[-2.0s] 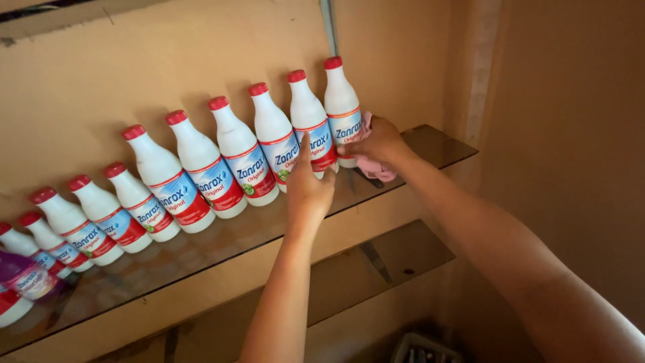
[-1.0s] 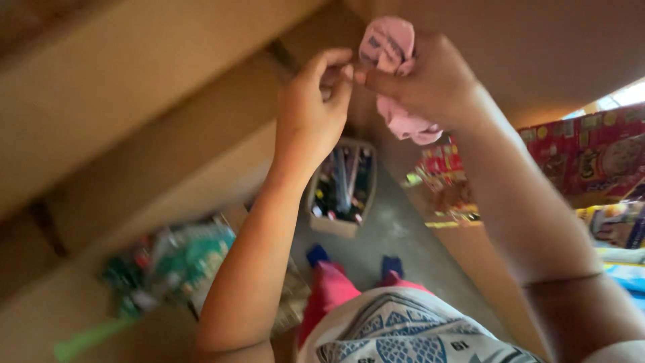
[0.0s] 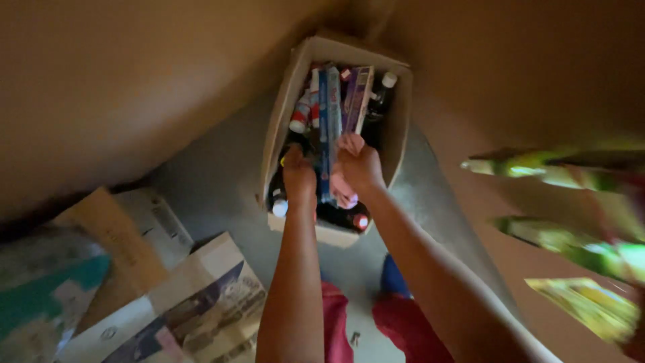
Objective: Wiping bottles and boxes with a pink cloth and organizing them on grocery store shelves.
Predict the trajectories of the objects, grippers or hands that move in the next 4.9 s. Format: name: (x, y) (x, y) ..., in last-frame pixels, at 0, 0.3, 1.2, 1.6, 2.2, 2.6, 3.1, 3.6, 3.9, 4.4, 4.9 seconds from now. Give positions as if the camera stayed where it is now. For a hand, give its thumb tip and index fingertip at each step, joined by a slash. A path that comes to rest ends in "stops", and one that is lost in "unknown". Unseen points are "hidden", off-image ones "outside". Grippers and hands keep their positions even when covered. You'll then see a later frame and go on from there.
pink cloth: (345, 169) (331, 142) (370, 200) hidden hidden hidden hidden hidden hidden hidden hidden
small white bleach bottle: (301, 111) (309, 126) (334, 234) hidden hidden hidden hidden hidden hidden hidden hidden
left hand: (305, 154)/(307, 144) (306, 135)/(308, 127) (330, 249)/(319, 241) unknown
right hand: (341, 148)/(341, 148) (323, 132)/(332, 132) (340, 158)/(331, 160) unknown

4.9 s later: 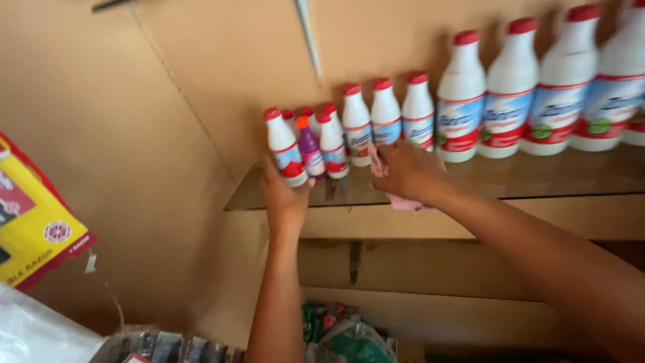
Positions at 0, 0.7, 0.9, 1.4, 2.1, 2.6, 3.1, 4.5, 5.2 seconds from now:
pink cloth: (395, 187) (587, 273) (578, 267) (573, 360) outside (500, 354) outside (541, 345) (525, 321)
medium white bleach bottle: hidden hidden hidden hidden hidden hidden hidden outside (503, 340)
left hand: (313, 181)/(264, 154) (567, 303)/(477, 233) (616, 324)/(554, 269) (580, 344)/(564, 324) outside outside/(492, 362) outside outside (520, 362)/(495, 316)
right hand: (372, 186)/(383, 158) (532, 268)/(525, 234) (549, 260)/(541, 232) (592, 329)/(575, 325) outside outside/(501, 351) outside (545, 342)/(535, 320) (545, 329)/(526, 296)

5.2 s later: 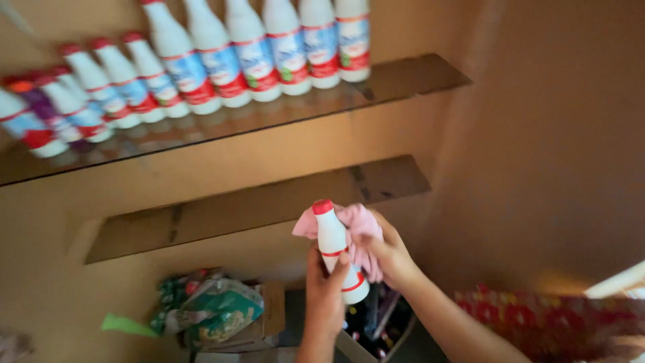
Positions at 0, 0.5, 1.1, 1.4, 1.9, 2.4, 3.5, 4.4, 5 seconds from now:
pink cloth: (353, 234) (356, 260) (306, 155) (247, 125) (218, 135) (227, 130) (385, 252) (396, 303) (379, 311)
medium white bleach bottle: (340, 252) (309, 236) (256, 132) (215, 102) (195, 120) (192, 113) hidden hidden hidden
left hand: (348, 260)/(336, 239) (332, 238)/(297, 226) (287, 159)/(243, 132) (238, 120)/(218, 100) (187, 142)/(162, 130) (195, 138)/(163, 125) (359, 262)/(357, 255) (373, 314)/(373, 310) (381, 321)/(380, 318)
right hand: (363, 234)/(353, 217) (346, 251)/(339, 232) (292, 165)/(294, 134) (225, 144)/(228, 107) (196, 147)/(213, 114) (209, 135)/(224, 121) (380, 252)/(381, 246) (390, 304)/(391, 302) (379, 310)/(381, 311)

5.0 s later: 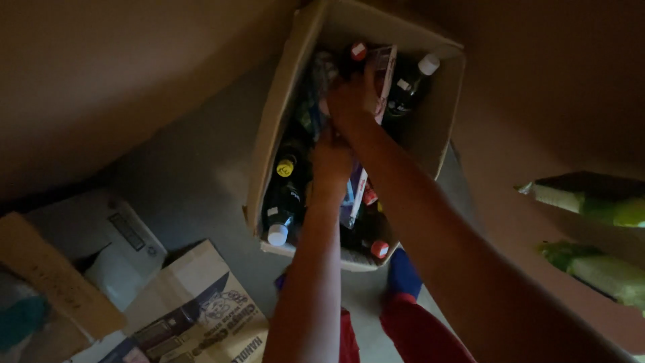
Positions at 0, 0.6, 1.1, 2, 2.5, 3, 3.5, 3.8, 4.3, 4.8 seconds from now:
pink cloth: (333, 101) (434, 199) hidden hidden hidden hidden hidden hidden hidden hidden
medium white bleach bottle: (324, 76) (389, 210) hidden hidden hidden hidden hidden hidden hidden hidden
long blue box: (314, 116) (245, 104) stops
left hand: (349, 133)/(341, 119) (367, 213)/(323, 149) unknown
right hand: (332, 99)/(338, 98) (406, 224)/(413, 185) unknown

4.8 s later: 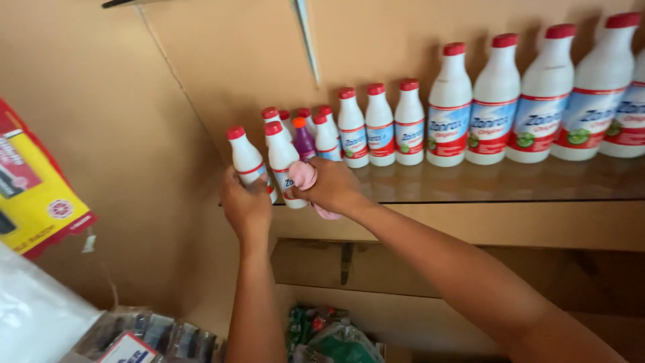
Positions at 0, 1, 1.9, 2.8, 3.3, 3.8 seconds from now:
pink cloth: (306, 182) (308, 188) (390, 193) outside outside (485, 359)
long purple Tops box: (507, 309) (507, 309) (507, 309) (507, 309) (483, 310) (483, 304)
left hand: (265, 175)/(244, 166) (267, 184)/(243, 169) (363, 201)/(346, 181) (456, 360)/(451, 346) outside/(465, 347) (476, 359)/(480, 358)
right hand: (289, 196)/(305, 177) (290, 198)/(312, 176) (374, 204)/(387, 179) (474, 331)/(479, 329) (475, 362)/(474, 361) (479, 360)/(482, 359)

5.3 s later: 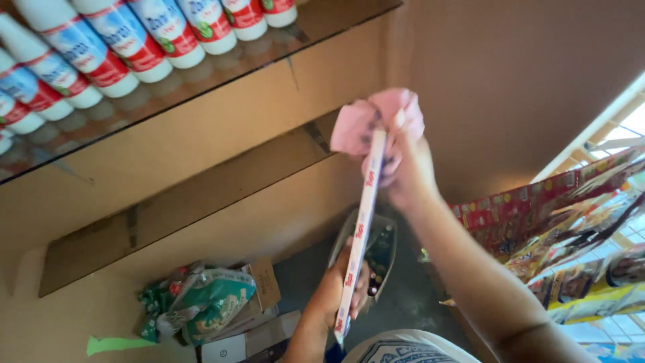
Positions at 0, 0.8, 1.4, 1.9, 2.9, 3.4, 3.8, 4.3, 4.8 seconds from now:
pink cloth: (378, 126) (316, 226) (403, 226) (416, 148) (351, 132) (205, 73) (185, 82) (185, 85) (220, 70)
long purple Tops box: (361, 232) (281, 213) (321, 209) (314, 207) (244, 181) (106, 113) (97, 118) (108, 126) (126, 115)
left hand: (345, 242)/(358, 282) (278, 223)/(293, 208) (253, 209)/(207, 205) (235, 237)/(239, 228) (124, 244)/(129, 237) outside (12, 160)/(1, 165) (39, 172)/(22, 182) (32, 166)/(13, 161)
right hand: (393, 121)/(377, 115) (315, 254)/(321, 210) (389, 232)/(386, 211) (404, 160)/(418, 142) (335, 163)/(333, 107) (180, 85)/(196, 35) (162, 95)/(181, 70) (174, 105)/(182, 72) (218, 66)/(207, 50)

